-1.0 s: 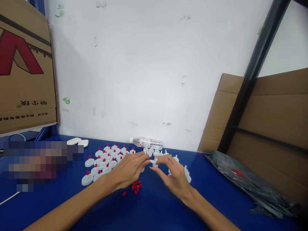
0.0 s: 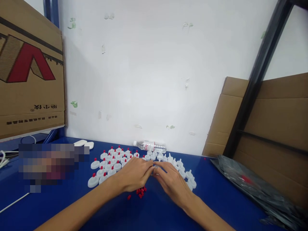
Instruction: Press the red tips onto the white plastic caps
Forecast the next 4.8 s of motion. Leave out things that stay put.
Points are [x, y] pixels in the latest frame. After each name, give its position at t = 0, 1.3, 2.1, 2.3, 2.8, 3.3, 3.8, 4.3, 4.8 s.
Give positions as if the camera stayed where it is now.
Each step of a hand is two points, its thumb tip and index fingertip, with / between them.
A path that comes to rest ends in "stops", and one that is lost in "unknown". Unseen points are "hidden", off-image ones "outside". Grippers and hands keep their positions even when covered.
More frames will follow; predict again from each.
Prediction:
white plastic cap: hidden hidden hidden [161, 164] [158, 165] [155, 170] [157, 167] [158, 167] [154, 171]
small red tip: hidden hidden hidden hidden [133, 177] [143, 170] [153, 164] [153, 163] [140, 167]
left hand: [153, 168]/[148, 174] [107, 191]/[113, 185] [114, 187]/[117, 189] [118, 184]/[121, 187] [128, 180]/[129, 181] [145, 165]/[148, 169] [151, 164]/[154, 165] [153, 163]/[154, 165] [152, 165]/[148, 177]
right hand: [156, 175]/[152, 172] [159, 167]/[157, 156] [163, 168]/[157, 162] [164, 165]/[157, 163] [157, 168]/[154, 161] [154, 175]/[153, 169] [155, 171]/[155, 163] [156, 171]/[155, 162] [153, 174]/[153, 165]

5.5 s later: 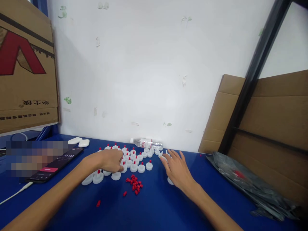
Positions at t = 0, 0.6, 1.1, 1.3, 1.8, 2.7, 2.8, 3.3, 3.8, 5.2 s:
white plastic cap: hidden [165, 162] [163, 161] [160, 162] [151, 168] [151, 169] [151, 168] [152, 171] [151, 173] hidden
small red tip: [98, 203] [95, 205] [130, 168] [141, 157] [150, 162] [151, 164] [152, 162] [154, 163] [154, 164] hidden
left hand: [122, 170]/[112, 167] [97, 212]/[111, 194] [121, 187]/[123, 187] [142, 158]/[141, 160] [152, 161]/[152, 163] [153, 162]/[153, 166] [154, 163]/[154, 161] [160, 180]/[156, 164] [160, 183]/[156, 165] [145, 163]/[151, 151]
right hand: [163, 159]/[162, 156] [164, 164]/[162, 164] [164, 163]/[158, 160] [159, 163]/[153, 159] [153, 174]/[148, 174] [157, 175]/[149, 181] [157, 172]/[151, 178] [154, 173]/[155, 176] [154, 174]/[153, 177] [157, 165]/[151, 157]

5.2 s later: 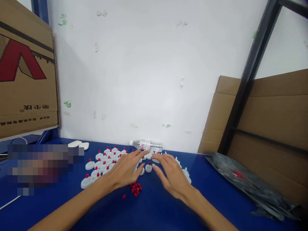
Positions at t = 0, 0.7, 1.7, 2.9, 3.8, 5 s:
white plastic cap: hidden hidden [163, 161] [159, 170] [149, 167] [153, 165]
small red tip: hidden hidden hidden hidden [144, 165] [150, 162]
left hand: [143, 165]/[150, 153] [140, 158]/[143, 157] [140, 166]/[143, 170] [133, 178]/[135, 181] [145, 167]/[147, 165] [152, 161]/[152, 167]
right hand: [156, 167]/[150, 159] [158, 164]/[159, 168] [169, 167]/[161, 164] [159, 172]/[156, 170] [156, 172]/[148, 173] [161, 168]/[148, 169]

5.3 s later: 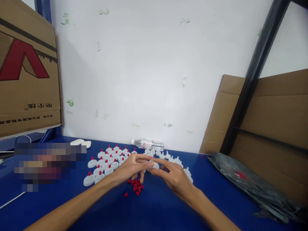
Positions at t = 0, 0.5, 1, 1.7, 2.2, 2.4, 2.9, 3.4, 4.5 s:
white plastic cap: [154, 166] [150, 167] [149, 166] [158, 162] stops
white plastic cap: hidden hidden hidden hidden hidden hidden [166, 168] [159, 161] [155, 163]
left hand: [155, 164]/[156, 162] [156, 169]/[153, 174] [154, 162]/[151, 174] [135, 171]/[128, 177] [131, 174]/[129, 177] [134, 170]/[133, 173] [141, 166]/[139, 168] [148, 163]/[151, 161] [149, 167]/[153, 167]
right hand: [161, 170]/[150, 171] [154, 181]/[147, 174] [155, 178]/[145, 167] [160, 167]/[155, 161] [161, 166]/[160, 171] [166, 162]/[165, 161] [166, 169]/[163, 166] [162, 164]/[155, 162] [154, 168]/[154, 150]

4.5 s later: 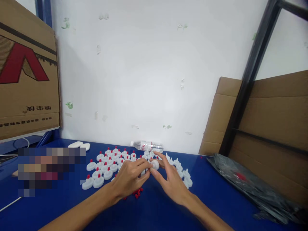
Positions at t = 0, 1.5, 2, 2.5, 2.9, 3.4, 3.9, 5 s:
white plastic cap: [154, 165] [159, 172] stops
white plastic cap: [173, 183] [173, 183] [173, 183] [166, 177] [165, 166] [156, 168] [155, 169] [151, 172]
small red tip: [150, 162] [160, 167] stops
left hand: [148, 169]/[152, 169] [125, 184]/[132, 181] [124, 180]/[127, 184] [135, 166]/[136, 169] [145, 167]/[147, 168] [151, 170]/[151, 171] [151, 170]/[152, 171] [158, 180]/[163, 166]
right hand: [154, 170]/[154, 152] [164, 162]/[164, 160] [168, 166]/[173, 172] [164, 173]/[167, 175] [163, 166]/[166, 164] [157, 172]/[154, 164] [155, 174]/[152, 165] [153, 178]/[149, 169]

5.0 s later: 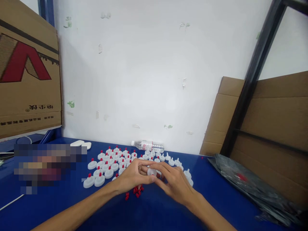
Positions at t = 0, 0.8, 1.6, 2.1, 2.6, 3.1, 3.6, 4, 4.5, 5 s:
white plastic cap: [152, 172] [152, 182] stops
white plastic cap: hidden hidden [173, 170] [167, 161] [158, 167] [158, 170] [153, 174] [159, 161] [167, 163] [164, 167]
small red tip: hidden hidden hidden [150, 169] [153, 169] [153, 166] [156, 165] [158, 164] [166, 161] [164, 162]
left hand: [158, 179]/[163, 166] [133, 202]/[132, 191] [131, 199]/[131, 192] [150, 170]/[150, 171] [153, 169]/[152, 169] [155, 168]/[155, 155] [156, 183]/[161, 177] [149, 161]/[151, 158] [145, 168]/[148, 164] [145, 169]/[151, 163]
right hand: [153, 178]/[150, 169] [153, 185]/[150, 174] [170, 170]/[174, 169] [166, 163]/[166, 158] [156, 172]/[154, 163] [155, 176]/[153, 161] [155, 179]/[152, 164] [160, 167]/[156, 163] [167, 162]/[166, 162] [172, 162]/[166, 159]

